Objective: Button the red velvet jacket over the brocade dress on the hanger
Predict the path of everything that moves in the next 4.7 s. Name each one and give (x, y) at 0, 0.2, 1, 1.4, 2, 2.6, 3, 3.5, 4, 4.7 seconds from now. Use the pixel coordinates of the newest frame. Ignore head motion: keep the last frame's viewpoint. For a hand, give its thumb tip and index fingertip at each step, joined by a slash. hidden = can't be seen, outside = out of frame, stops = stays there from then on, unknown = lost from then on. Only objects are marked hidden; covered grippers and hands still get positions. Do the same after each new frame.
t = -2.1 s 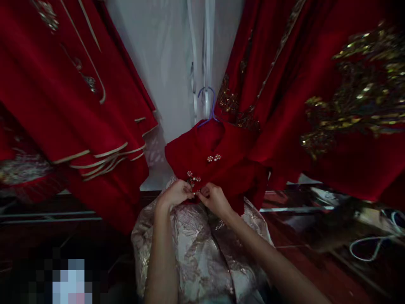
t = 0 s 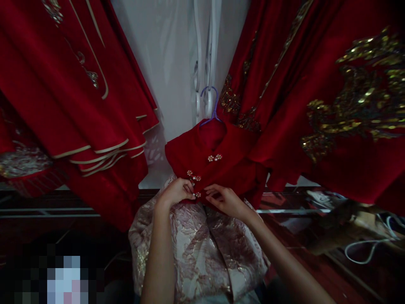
red velvet jacket: (214, 164) (215, 162) (214, 162) (215, 163) (215, 163) (215, 163) (217, 164) (224, 167) stops
left hand: (197, 198)/(193, 194) (198, 197)/(192, 192) (196, 194)/(193, 189) (195, 194)/(192, 191) (199, 182)/(199, 182) (196, 175)/(196, 176) (200, 168)/(193, 170) (220, 160)/(218, 158) (221, 161)/(219, 158) (219, 158)/(221, 158)
right hand: (208, 198)/(204, 191) (204, 200)/(201, 192) (203, 200)/(200, 191) (203, 200)/(200, 192) (210, 201)/(214, 196) (207, 208)/(210, 202) (221, 223)/(223, 214) (252, 224)/(249, 220) (250, 217)/(240, 209) (239, 160)/(240, 158)

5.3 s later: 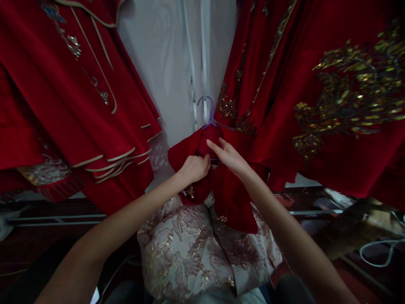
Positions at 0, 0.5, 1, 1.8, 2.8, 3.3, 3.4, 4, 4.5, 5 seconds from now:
red velvet jacket: (215, 171) (210, 151) (212, 153) (205, 174) stops
pink-gold brocade dress: (208, 244) (208, 244) (208, 244) (209, 226) (211, 230) (209, 231) (209, 230) (210, 230) (210, 229) (209, 227)
purple wire hanger: (210, 125) (210, 125) (210, 125) (210, 125) (210, 125) (210, 125) (210, 125) (210, 125) (210, 125) (210, 134)
left hand: (208, 165)/(207, 165) (180, 147)/(181, 145) (180, 149)/(182, 146) (177, 153)/(179, 149) (217, 175)/(215, 177) (212, 183)/(213, 185) (212, 183)/(213, 185) (215, 183)/(215, 186) (186, 157)/(189, 159) (157, 161)/(160, 163)
right hand: (209, 142)/(216, 135) (237, 149)/(250, 141) (240, 150)/(255, 143) (254, 142)/(252, 142) (263, 163)/(259, 164) (286, 157)/(284, 157) (286, 157)/(284, 157) (279, 152)/(276, 151) (248, 141)/(246, 142) (247, 143)/(247, 143)

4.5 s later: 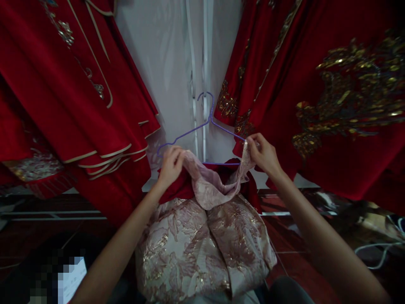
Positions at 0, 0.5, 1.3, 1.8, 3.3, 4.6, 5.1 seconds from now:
red velvet jacket: (208, 175) (208, 175) (208, 175) (187, 173) (203, 159) (211, 159) (214, 166)
pink-gold brocade dress: (206, 231) (206, 227) (206, 228) (205, 225) (203, 242) stops
purple wire hanger: (209, 133) (210, 131) (210, 133) (213, 131) hidden (210, 123) (210, 123)
left hand: (184, 155)/(187, 157) (154, 158)/(157, 159) (168, 152)/(172, 147) (163, 149)/(164, 153) (185, 146)/(185, 152) (193, 155)/(190, 150) (216, 164)/(215, 160)

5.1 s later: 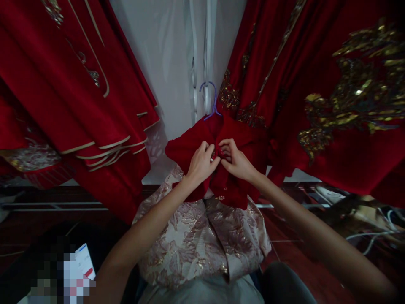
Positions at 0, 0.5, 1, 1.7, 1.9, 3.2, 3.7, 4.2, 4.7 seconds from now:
left hand: (216, 157)/(215, 153) (208, 157)/(206, 153) (212, 160)/(214, 158) (215, 160)/(215, 161) (215, 160)/(215, 160) (197, 168)/(201, 166) (190, 169)/(193, 168) (189, 172)/(194, 167) (193, 171)/(193, 168)
right hand: (222, 161)/(219, 147) (219, 159)/(218, 152) (218, 155)/(217, 152) (219, 157)/(216, 150) (220, 158)/(217, 151) (206, 178)/(201, 167) (200, 175)/(195, 164) (197, 171)/(196, 165) (199, 168)/(198, 162)

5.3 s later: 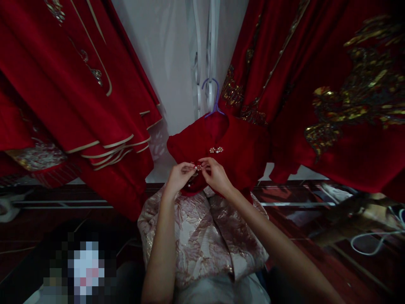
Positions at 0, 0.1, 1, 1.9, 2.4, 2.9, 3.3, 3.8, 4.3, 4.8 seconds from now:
left hand: (196, 171)/(195, 168) (195, 174)/(194, 170) (193, 196)/(196, 193) (193, 193)/(195, 194) (193, 193)/(195, 194) (200, 196)/(196, 193) (197, 195)/(197, 193) (192, 194)/(194, 188) (199, 195)/(195, 191) (200, 192)/(196, 188)
right hand: (203, 170)/(200, 163) (206, 173)/(202, 167) (206, 198)/(205, 192) (202, 192)/(201, 190) (202, 193)/(199, 190) (203, 192)/(200, 192) (202, 192)/(202, 191) (214, 174)/(215, 177) (204, 192)/(203, 189) (201, 194)/(205, 191)

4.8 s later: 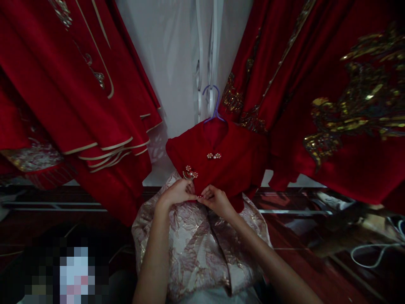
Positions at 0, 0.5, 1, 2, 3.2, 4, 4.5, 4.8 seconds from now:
red velvet jacket: (215, 162) (216, 163) (217, 165) (221, 166) (220, 146) (210, 163) stops
pink-gold brocade dress: (201, 242) (201, 242) (201, 242) (201, 242) (201, 242) (207, 224) (207, 227) (209, 229)
left hand: (198, 197)/(194, 193) (193, 170)/(195, 170) (204, 166)/(205, 167) (218, 156)/(218, 154) (189, 142)/(185, 145) (180, 142)/(181, 148) (172, 163)/(168, 172) (218, 168)/(217, 168)
right hand: (199, 199)/(203, 196) (215, 206)/(214, 200) (224, 222)/(222, 213) (220, 191)/(218, 189) (248, 145)/(263, 138) (267, 136)/(265, 138) (281, 162)/(282, 165) (283, 156)/(279, 158)

